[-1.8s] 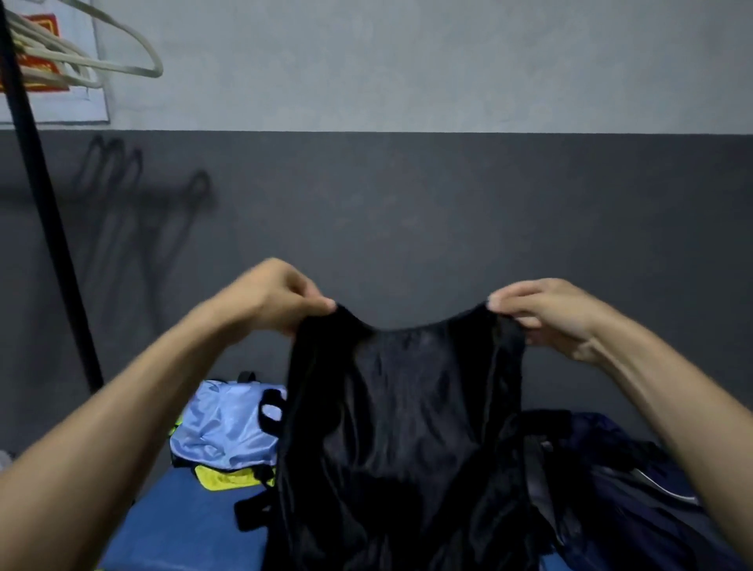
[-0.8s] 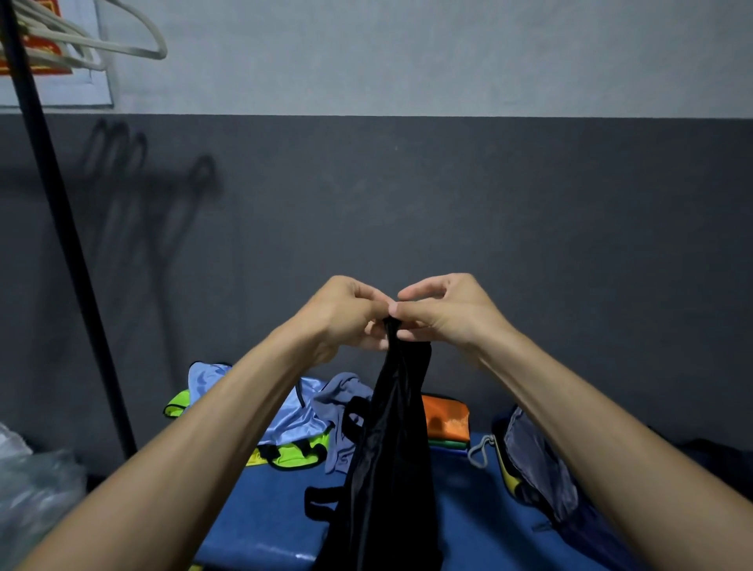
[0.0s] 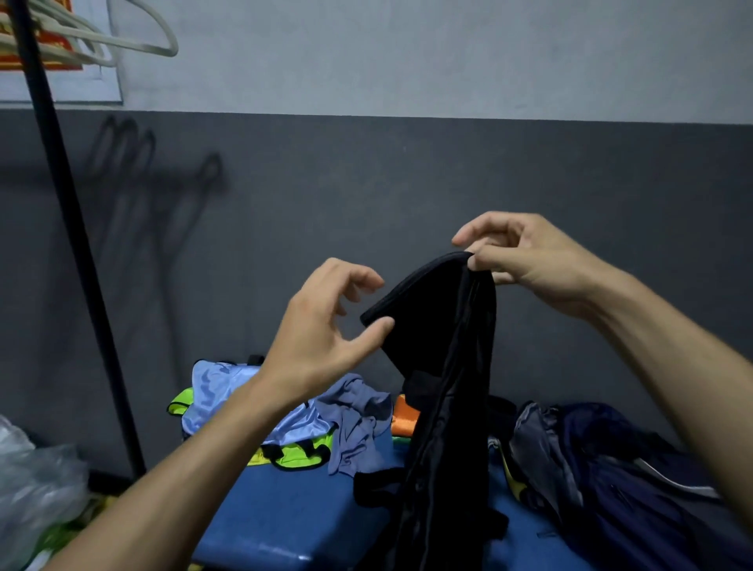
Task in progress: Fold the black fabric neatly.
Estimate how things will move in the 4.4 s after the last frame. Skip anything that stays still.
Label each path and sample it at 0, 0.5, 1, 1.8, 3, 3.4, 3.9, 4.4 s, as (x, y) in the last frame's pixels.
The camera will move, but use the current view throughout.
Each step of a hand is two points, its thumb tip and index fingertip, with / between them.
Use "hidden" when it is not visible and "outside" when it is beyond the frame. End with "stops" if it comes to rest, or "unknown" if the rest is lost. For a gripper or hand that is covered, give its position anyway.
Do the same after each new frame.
black satin vest: (447, 441) (461, 439) (394, 402) (423, 420) (571, 444) (517, 396) (336, 541) (350, 540)
left hand: (385, 319)/(378, 290) (396, 335)/(389, 324) (424, 229)/(380, 230) (375, 224)/(349, 236) (637, 143)/(640, 144) (396, 282)/(396, 274) (236, 465)/(236, 461) (283, 489)/(279, 472)
right hand: (471, 266)/(456, 250) (468, 253)/(453, 235) (487, 269)/(478, 251) (484, 256)/(468, 245) (681, 172)/(689, 149) (445, 265)/(432, 255) (309, 413)/(294, 421) (295, 428)/(287, 421)

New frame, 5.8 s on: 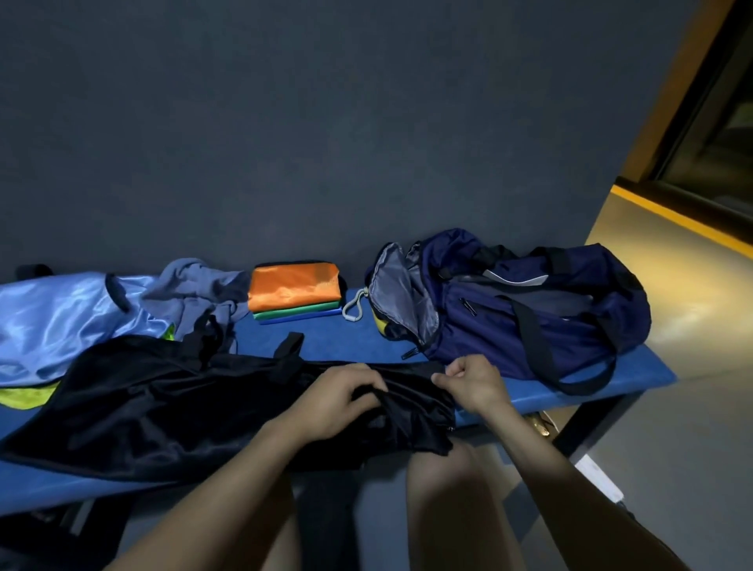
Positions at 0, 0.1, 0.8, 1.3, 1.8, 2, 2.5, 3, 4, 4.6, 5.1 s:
black satin vest: (229, 410) (229, 408) (226, 407) (230, 408) (224, 408) (223, 408) (225, 404) (238, 409) (215, 403) (227, 410) (257, 415)
left hand: (383, 398)/(385, 399) (388, 377)/(377, 391) (396, 386)/(390, 370) (374, 349)/(360, 369) (409, 368)/(410, 357) (408, 366)/(407, 355) (428, 337)/(410, 358) (441, 349)/(433, 359) (333, 344)/(330, 354) (336, 379)/(341, 368) (294, 389)/(297, 372)
right hand: (431, 375)/(446, 382) (430, 365)/(443, 373) (427, 409)/(422, 371) (421, 382)/(426, 387) (417, 385)/(418, 380) (418, 388)/(418, 379) (446, 414)/(438, 390) (441, 371)/(444, 385) (436, 365)/(453, 379) (431, 364)/(444, 384) (427, 347)/(429, 365)

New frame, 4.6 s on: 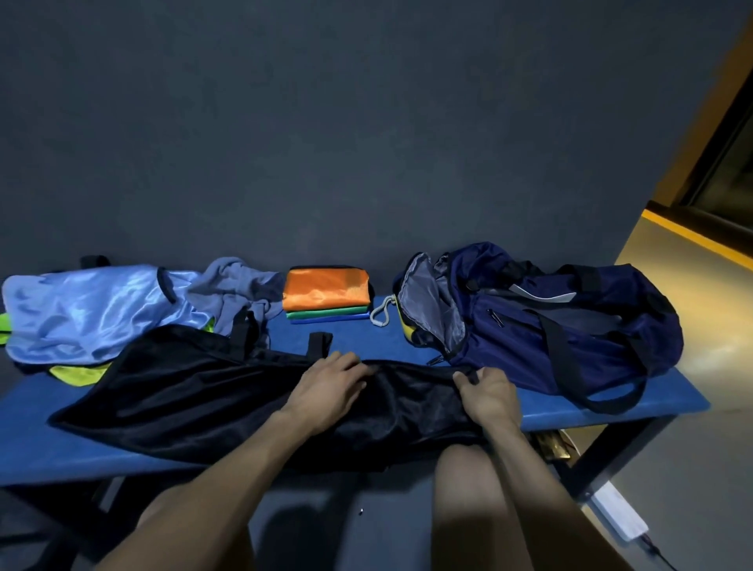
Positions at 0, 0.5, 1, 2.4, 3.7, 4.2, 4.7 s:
black satin vest: (261, 400) (289, 408) (305, 406) (293, 394) (275, 416) stops
left hand: (364, 379)/(368, 370) (325, 386)/(327, 370) (317, 378)/(321, 372) (369, 385)/(378, 353) (269, 378)/(274, 362) (213, 357)/(208, 356) (215, 365)/(213, 356)
right hand: (457, 372)/(469, 392) (454, 355)/(455, 373) (476, 324)/(489, 337) (478, 326)/(493, 346) (289, 306)/(309, 320) (273, 324)/(293, 331) (267, 331)/(283, 343)

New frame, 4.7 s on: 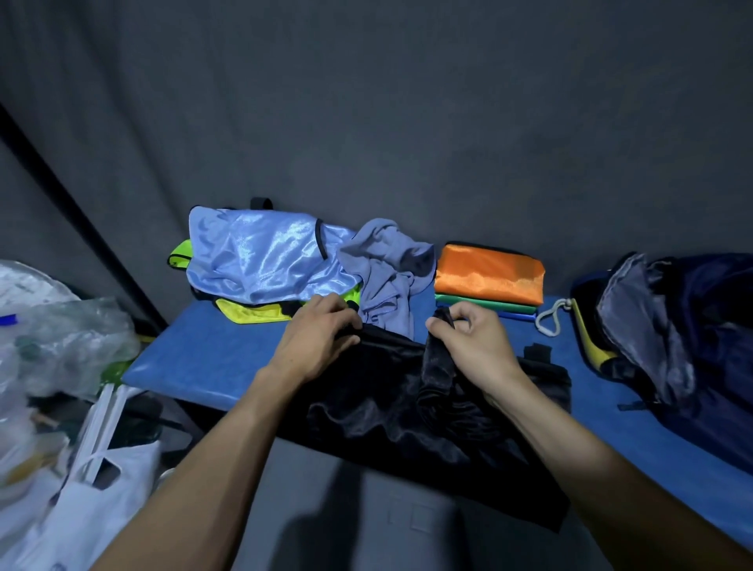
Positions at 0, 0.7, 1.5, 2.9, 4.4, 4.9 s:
black satin vest: (418, 418) (416, 412) (413, 412) (418, 412) (403, 413) (405, 412)
left hand: (359, 336)/(358, 327) (357, 312)/(348, 320) (382, 340)/(370, 337) (370, 315)/(347, 336) (425, 398)/(428, 357) (426, 396)/(426, 357)
right hand: (429, 317)/(444, 335) (436, 315)/(446, 329) (433, 335)/(434, 330) (486, 359)/(489, 360) (488, 520)/(471, 515) (507, 524)/(505, 503)

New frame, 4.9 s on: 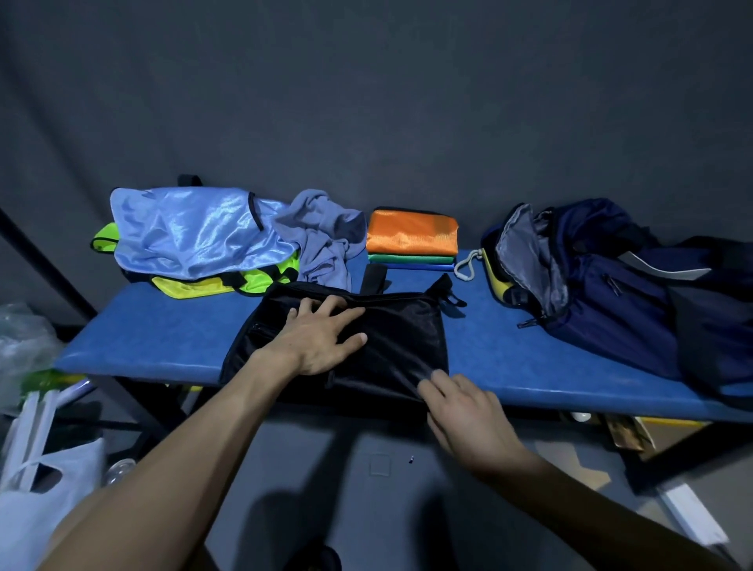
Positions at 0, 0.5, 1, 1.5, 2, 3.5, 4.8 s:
black satin vest: (347, 351) (345, 353) (348, 346) (352, 346) (399, 353) (396, 351) (413, 343)
left hand: (364, 334)/(362, 306) (364, 335)/(363, 307) (364, 314)/(359, 286) (381, 335)/(387, 302) (389, 301)/(389, 281) (413, 301)/(419, 274) (389, 331)/(384, 295)
right hand: (438, 426)/(432, 405) (454, 420)/(433, 402) (444, 363)/(454, 366) (417, 285)/(440, 302) (458, 299)/(485, 301) (446, 306)/(446, 276) (483, 305)/(495, 317)

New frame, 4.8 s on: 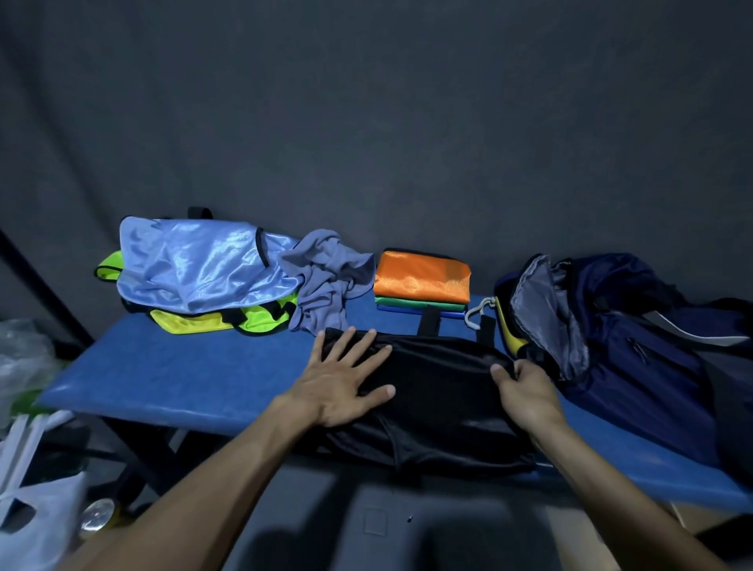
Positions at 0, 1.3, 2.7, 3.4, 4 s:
black satin vest: (418, 400) (353, 399) (349, 379) (343, 386) (344, 387)
left hand: (391, 387)/(389, 345) (351, 317)/(355, 344) (278, 435)/(286, 411) (280, 424)/(270, 420) (301, 472)/(314, 421)
right hand: (495, 363)/(508, 378) (326, 360)/(336, 323) (371, 463)/(364, 436) (397, 476)/(358, 429) (377, 457)/(356, 434)

